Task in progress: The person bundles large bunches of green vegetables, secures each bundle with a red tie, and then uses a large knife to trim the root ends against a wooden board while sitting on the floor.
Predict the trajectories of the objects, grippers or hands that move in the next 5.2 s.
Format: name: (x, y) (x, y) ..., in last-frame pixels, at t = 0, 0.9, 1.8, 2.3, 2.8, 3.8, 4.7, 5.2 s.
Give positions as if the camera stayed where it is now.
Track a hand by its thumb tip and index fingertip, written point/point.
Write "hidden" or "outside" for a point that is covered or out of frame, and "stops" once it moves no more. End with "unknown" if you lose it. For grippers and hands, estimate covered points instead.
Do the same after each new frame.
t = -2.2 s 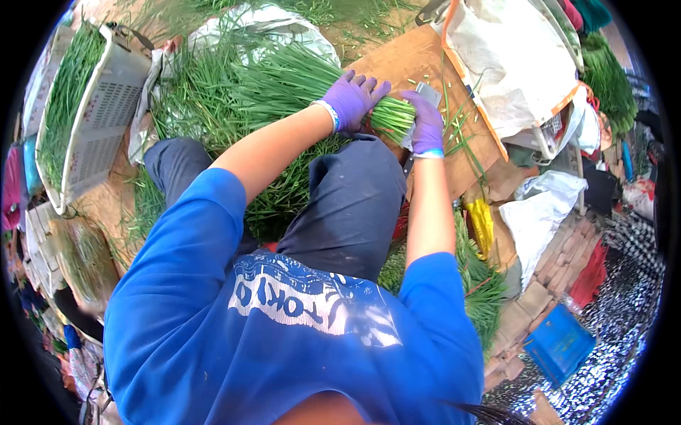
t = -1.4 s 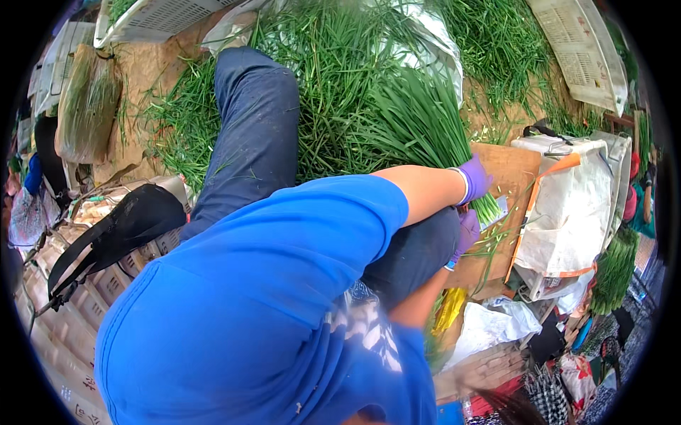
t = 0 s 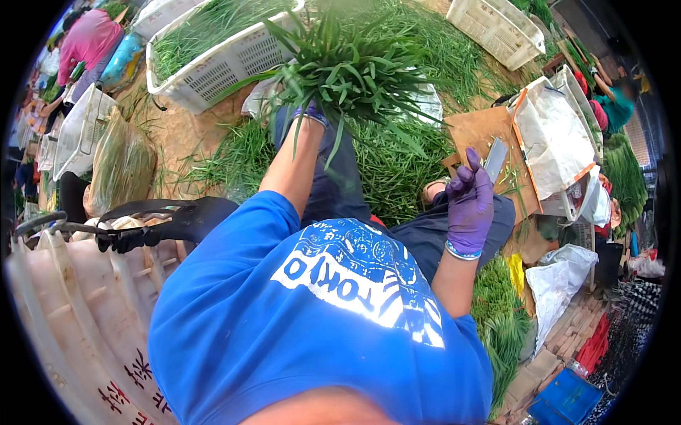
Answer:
chive bundle with red tie: (343, 72) (393, 105) (436, 133) (411, 137) (423, 151) (440, 155) (446, 64) (533, 221)
left hand: (304, 79)/(327, 74) (416, 123)/(371, 28) (426, 164)/(443, 103) (401, 167)/(394, 134) (410, 133)/(401, 120) (423, 162)/(424, 131) (415, 130)/(412, 117) (551, 160)/(540, 146)
right hand: (485, 172)/(471, 155) (438, 164)/(481, 104) (522, 182)/(490, 151) (416, 157)/(422, 140) (452, 159)/(450, 154) (436, 170)/(447, 154) (447, 152)/(526, 145) (526, 237)/(520, 209)

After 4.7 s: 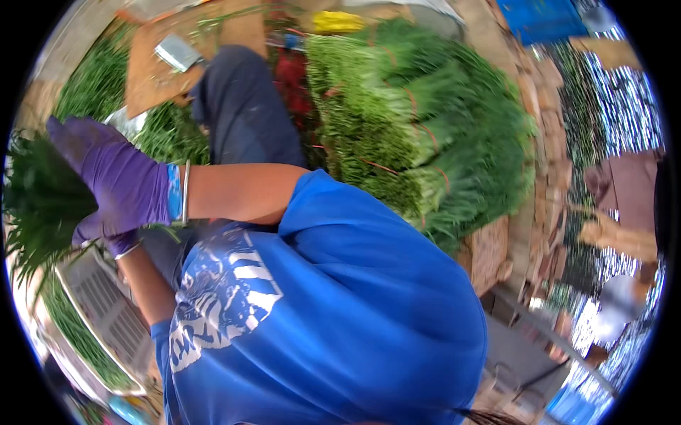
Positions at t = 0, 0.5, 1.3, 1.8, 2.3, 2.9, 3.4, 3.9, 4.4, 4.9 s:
chive bundle with red tie: (48, 202) (178, 63) (452, 249) (439, 218) hidden hidden hidden hidden hidden hidden
steel cleaver with dark handle: (183, 54) (183, 54) (183, 54) (183, 54) (183, 54) (188, 59) (265, 10) (182, 58) (175, 78) (185, 38)
small pile of chive trimmings: (208, 27) (208, 27) (208, 27) (208, 27) (208, 27) (208, 27) (208, 27) (171, 72) hidden hidden
left hand: (122, 180)/(118, 172) (75, 92)/(103, 58) (128, 72)/(141, 63) (127, 111)/(136, 98) (115, 186)/(115, 171) (122, 269)/(124, 260) (138, 255)/(140, 248) (142, 259)/(145, 252) (152, 249)/(155, 244) (155, 212)/(143, 212)
right hand: (96, 230)/(72, 127) (180, 92)/(173, 76) (459, 246)/(453, 246) (451, 222)/(450, 224) (266, 27)/(259, 12) (205, 72)/(209, 52) (273, 22)/(276, 19) (207, 51)/(204, 49) (190, 58)/(182, 62) (203, 52)/(181, 47)

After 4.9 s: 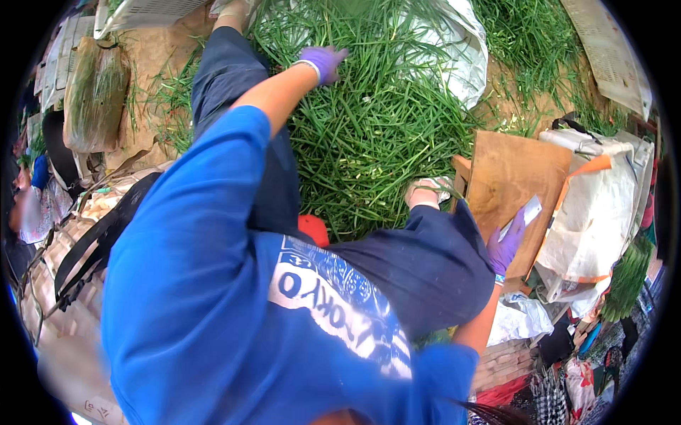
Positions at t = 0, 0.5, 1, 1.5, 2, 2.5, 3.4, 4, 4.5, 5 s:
untied bunch of chives: (346, 27) (346, 27) (346, 27) (346, 27) (346, 27) (346, 27) (377, 25) (306, 31) (454, 15) (380, 340)
left hand: (340, 79)/(343, 54) (334, 223)/(325, 208) (398, 85)/(391, 56) (337, 208)/(338, 206) (385, 149)/(389, 141) (356, 100)/(337, 63) (385, 72)/(341, 43) (312, 73)/(321, 69) (358, 160)/(418, 93) (321, 231)/(375, 214)
right hand: (501, 223)/(521, 205) (486, 149)/(507, 132) (484, 153)/(505, 136) (479, 140)/(501, 125) (493, 151)/(510, 137) (489, 156)/(508, 142) (488, 157)/(504, 142) (483, 144)/(502, 128) (506, 112)/(499, 48) outside/(543, 391)

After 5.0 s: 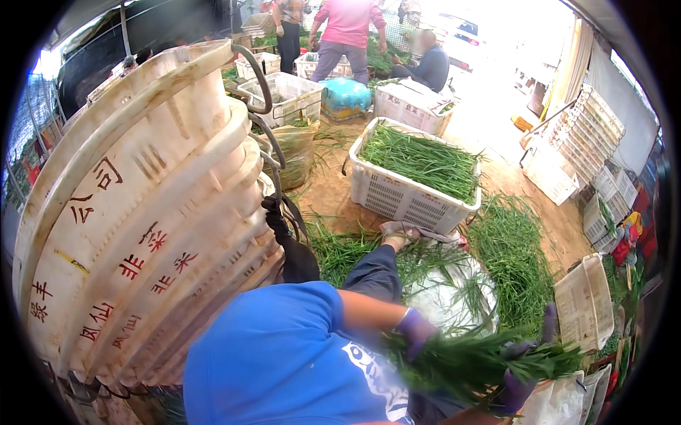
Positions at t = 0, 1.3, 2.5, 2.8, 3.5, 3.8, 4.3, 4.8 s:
untied bunch of chives: (473, 363) (469, 355) (540, 285) (516, 273) (533, 308) (565, 329) (573, 348) (524, 344)
left hand: (404, 364)/(434, 365) (407, 351)/(454, 340) (400, 272)/(410, 273) (471, 264)/(489, 272) (441, 310)/(449, 313) (425, 269)/(439, 270) (416, 354)/(423, 343) (533, 324)/(548, 327)
right hand: (513, 363)/(531, 332) (542, 319)/(549, 301) (620, 261)/(622, 253) (602, 253)/(599, 251) (615, 285)/(615, 276) (642, 300)/(645, 274) unknown

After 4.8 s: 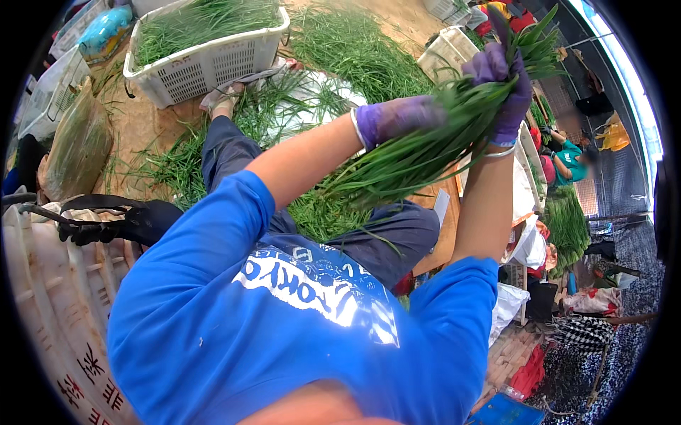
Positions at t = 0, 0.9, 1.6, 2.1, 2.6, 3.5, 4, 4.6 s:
untied bunch of chives: (442, 138) (409, 109) (427, 117) (383, 145) (371, 208) (388, 233) (381, 243) (384, 247)
left hand: (445, 117)/(464, 112) (372, 120)/(389, 115) (354, 110)/(374, 119) (333, 133)/(348, 133) (322, 169)/(316, 184) (343, 170)/(354, 167) (362, 207)/(372, 205) (383, 217)/(387, 220)
right hand: (528, 55)/(508, 58) (523, 55)/(503, 52) (518, 95)/(503, 71) (487, 137)/(477, 137) (445, 220)/(438, 219) (448, 266)/(446, 251) stops

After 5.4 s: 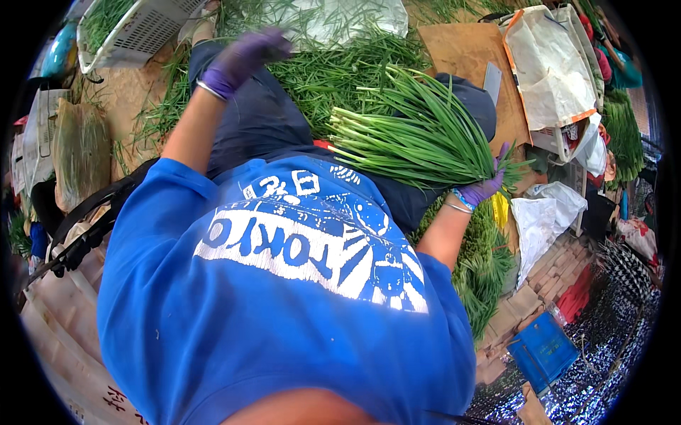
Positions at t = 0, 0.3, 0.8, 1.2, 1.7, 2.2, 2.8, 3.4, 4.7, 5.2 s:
untied bunch of chives: (420, 136) (418, 135) (405, 124) (389, 112) (397, 115) (391, 114) (411, 129) (424, 132) (425, 131) (420, 127)
left hand: (284, 42)/(296, 39) (389, 129)/(380, 128) (339, 126)/(337, 131) (322, 132)/(307, 139) (311, 123)/(307, 129) (287, 98)/(287, 106) (343, 137)/(366, 115) (378, 130)/(394, 115) (372, 117)/(381, 107) (351, 108)/(351, 103)
right hand: (500, 160)/(505, 142) (486, 154)/(496, 140) (484, 138)/(482, 126) (473, 122)/(478, 104) (480, 123)/(484, 105) (484, 125)/(488, 106) (490, 140)/(492, 122) (504, 169)/(510, 153) (504, 172)/(508, 154) (503, 163)/(507, 143)

